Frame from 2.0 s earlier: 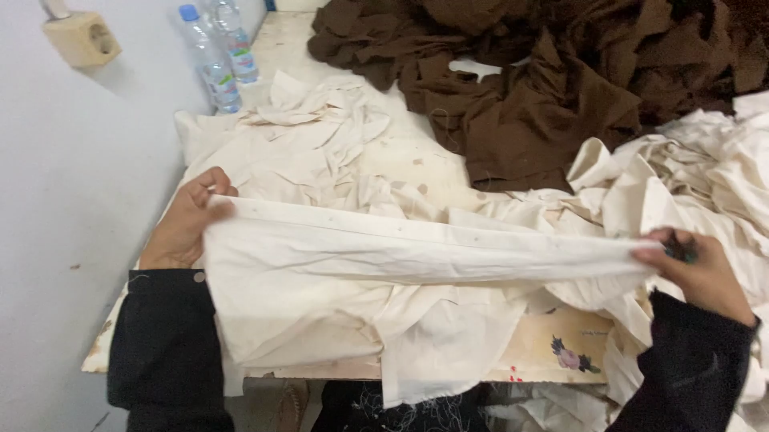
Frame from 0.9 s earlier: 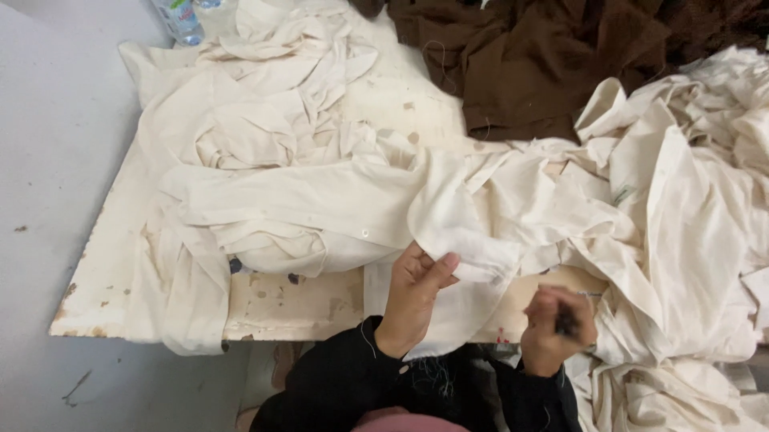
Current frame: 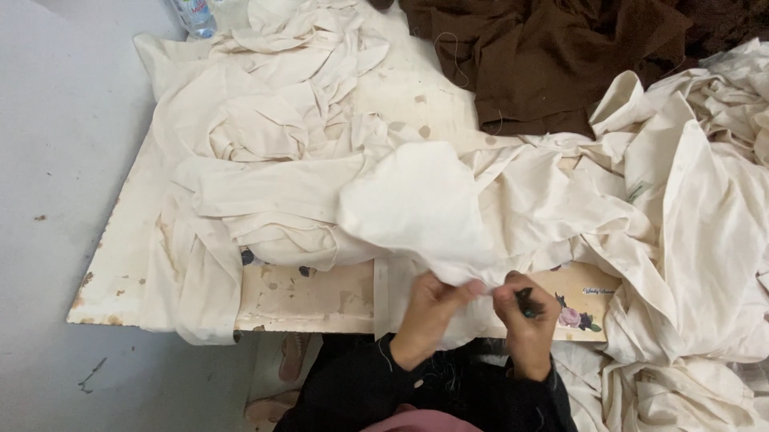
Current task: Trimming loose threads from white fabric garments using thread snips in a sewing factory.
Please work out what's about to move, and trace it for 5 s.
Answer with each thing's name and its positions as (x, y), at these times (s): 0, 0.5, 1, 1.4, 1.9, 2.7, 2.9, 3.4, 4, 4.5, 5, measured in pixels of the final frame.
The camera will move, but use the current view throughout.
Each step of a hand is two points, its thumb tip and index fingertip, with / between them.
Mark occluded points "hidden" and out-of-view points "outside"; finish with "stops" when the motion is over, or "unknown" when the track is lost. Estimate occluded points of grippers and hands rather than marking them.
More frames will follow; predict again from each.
white button-up shirt: (396, 204) (387, 208) (390, 209) (393, 210) (386, 209) (382, 210) (380, 210) (373, 226) (380, 229) (384, 234) (382, 235)
black and teal thread snips: (527, 304) (502, 289) (480, 290) (505, 302) (494, 282) (454, 290) (483, 303) (478, 288) (464, 311) (446, 294) (423, 292)
left hand: (484, 286)/(487, 276) (445, 282)/(446, 278) (446, 287)/(446, 282) (466, 290)/(472, 301) (403, 256)/(422, 258) (413, 271)/(416, 247) (418, 273)/(427, 258) (376, 269)/(393, 274) (388, 278)/(398, 254) (384, 284)/(389, 317) (397, 300)/(400, 284)
right hand: (498, 287)/(493, 300) (485, 287)/(502, 275) (470, 289)/(483, 283) (467, 287)/(500, 255) (470, 292)/(494, 255) (452, 289)/(457, 290) (448, 316)/(487, 278) (459, 292)/(473, 269) (459, 288)/(445, 278) (430, 298)/(444, 278) (419, 298)/(421, 284)

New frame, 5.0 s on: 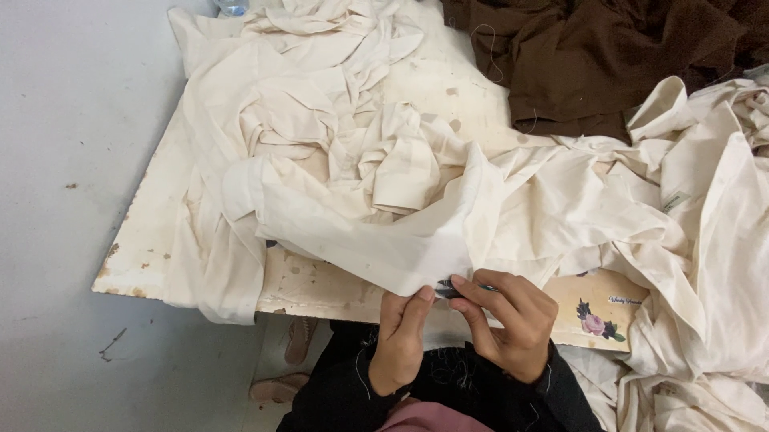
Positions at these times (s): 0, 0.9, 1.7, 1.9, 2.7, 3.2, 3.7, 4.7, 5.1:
black and teal thread snips: (458, 289) (505, 280) (482, 292) (493, 302) (455, 300) (470, 306) (463, 282) (437, 294) (447, 300)
left hand: (426, 294)/(430, 279) (380, 256)/(395, 266) (424, 280)/(442, 256) (412, 281)/(427, 266) (405, 287)/(417, 255) (412, 290)/(425, 254) (409, 276)/(416, 243) (387, 301)/(391, 258) (395, 301)/(384, 332)
right hand: (453, 295)/(457, 280) (482, 265)/(497, 246) (458, 290)/(466, 286) (486, 280)/(471, 272) (440, 306)/(447, 293) (451, 311)/(458, 306) (465, 273)/(447, 261) (421, 303)/(430, 285) (439, 303)/(447, 292)

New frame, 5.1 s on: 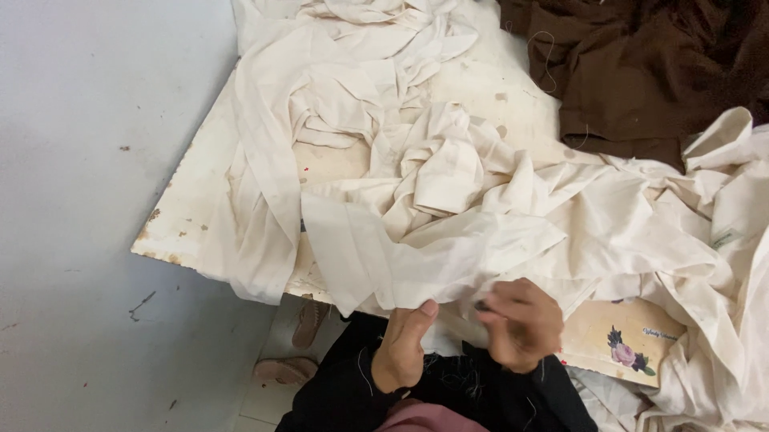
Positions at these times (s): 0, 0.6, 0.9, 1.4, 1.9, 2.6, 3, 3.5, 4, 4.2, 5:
white button-up shirt: (451, 228) (451, 232) (452, 226) (447, 225) (448, 228) (452, 229) (437, 218) (459, 216) (434, 247) (436, 245) (442, 245)
black and teal thread snips: (487, 306) (493, 329) (503, 303) (495, 317) (495, 324) (456, 325) (509, 288) (478, 291) (524, 259) (545, 242) outside
left hand: (434, 300)/(419, 330) (455, 305)/(449, 303) (466, 332)/(461, 316) (420, 316)/(423, 339) (393, 291)/(402, 280) (429, 287)/(399, 320) (315, 253)/(318, 243) (411, 267)/(403, 274) (357, 194)/(337, 230) (382, 199)/(334, 235) (281, 137)/(230, 172)
right hand: (479, 308)/(487, 299) (444, 357)/(457, 289) (487, 278)/(474, 272) (477, 280)/(476, 279) (476, 284)/(475, 283) (438, 329)/(443, 318) (487, 266)/(487, 262) (435, 295)/(446, 258) (495, 238)/(488, 244) (517, 243)/(542, 211) (750, 280)/(751, 267)

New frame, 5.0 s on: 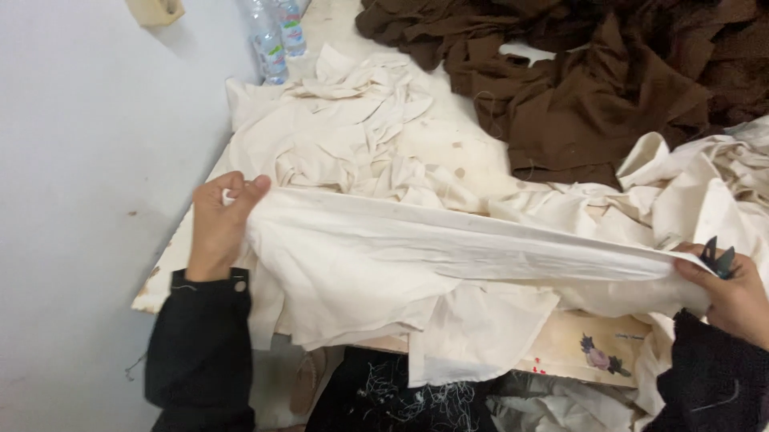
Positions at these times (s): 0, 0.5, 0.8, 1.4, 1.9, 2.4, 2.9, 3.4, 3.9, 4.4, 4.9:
white button-up shirt: (408, 258) (455, 239) (470, 119) (428, 223) (426, 226) (422, 219) (422, 213) (425, 216) (449, 173) (422, 173) (418, 190)
black and teal thread snips: (716, 259) (753, 216) (698, 248) (583, 314) (492, 217) (496, 209) (499, 225) (493, 226) (489, 157) (490, 182) (492, 238)
left hand: (265, 178)/(226, 207) (308, 150)/(295, 152) outside (294, 164)/(286, 158) (375, 164)/(372, 158) (293, 205)/(292, 184) (393, 249)/(363, 219) (370, 178)/(374, 165) (442, 202)/(428, 168) (360, 191)/(357, 167) (389, 317)/(396, 305)
right hand: (680, 263)/(678, 253) (723, 214)/(723, 203) outside (553, 325)/(541, 307) (486, 221)/(479, 203) (493, 209)/(484, 197) (490, 227)/(483, 210) (477, 229)/(474, 211) (474, 158)/(490, 148) (472, 188)/(465, 175) (485, 252)/(480, 237)

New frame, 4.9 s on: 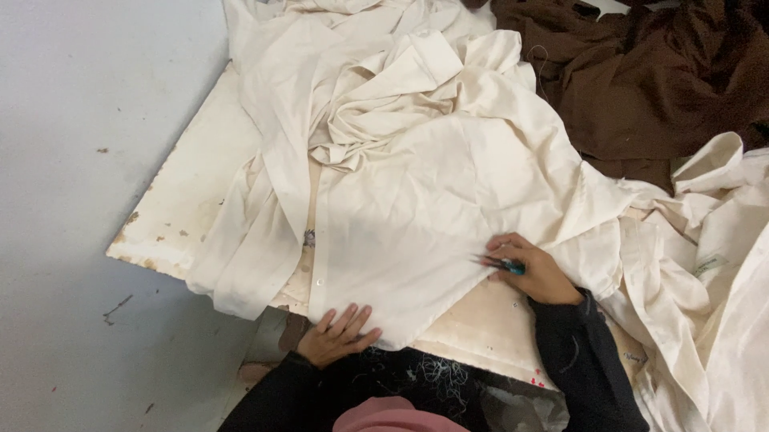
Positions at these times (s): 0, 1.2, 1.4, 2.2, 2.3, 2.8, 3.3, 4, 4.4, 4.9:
white button-up shirt: (427, 192) (424, 175) (440, 159) (480, 156) (479, 154) (483, 128) (470, 106) (465, 137) (455, 124) (454, 129)
black and teal thread snips: (503, 264) (696, 170) (672, 178) (658, 194) (665, 198) (621, 193) (608, 162) (658, 183) (538, 196) (646, 156)
left hand: (370, 333)/(379, 329) (256, 220)/(289, 232) (272, 80)/(260, 95) (390, 90)/(391, 92) (393, 89)/(377, 96) (439, 104)/(383, 77) (466, 148)/(484, 145) (385, 75)/(376, 87) (470, 129)/(482, 142) (345, 93)/(323, 128)
right hand: (492, 278)/(489, 260) (657, 155)/(654, 177) (629, 170)/(630, 169) (603, 197)/(609, 197) (614, 200)/(617, 205) (607, 161)/(601, 157) (591, 141)/(587, 132) (605, 166)/(605, 167) (494, 200)/(497, 183) (620, 154)/(626, 121)

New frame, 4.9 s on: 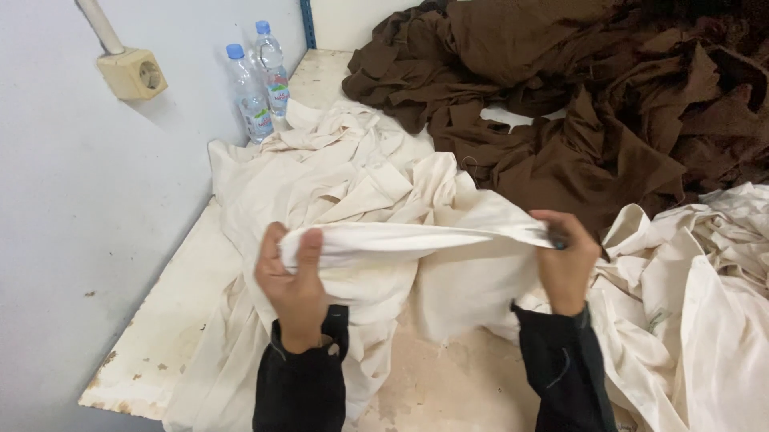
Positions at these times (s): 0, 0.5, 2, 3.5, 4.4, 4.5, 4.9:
white button-up shirt: (402, 240) (405, 250) (401, 247) (431, 256) (416, 239) (416, 238) (414, 244)
black and teal thread snips: (556, 238) (635, 253) (483, 296) (590, 267) (544, 277) (549, 277) (530, 297)
left hand: (312, 230)/(298, 258) (244, 206)/(240, 238) (378, 255)/(378, 227) (341, 206)/(340, 204) (478, 267)/(478, 270) (471, 261)/(477, 277) (479, 274)/(486, 303)
right hand: (538, 238)/(533, 214) (605, 248)/(600, 252) (436, 296)/(436, 259) (547, 256)/(542, 261) (500, 269)/(495, 256) (504, 268)/(498, 261) (485, 276)/(484, 269)

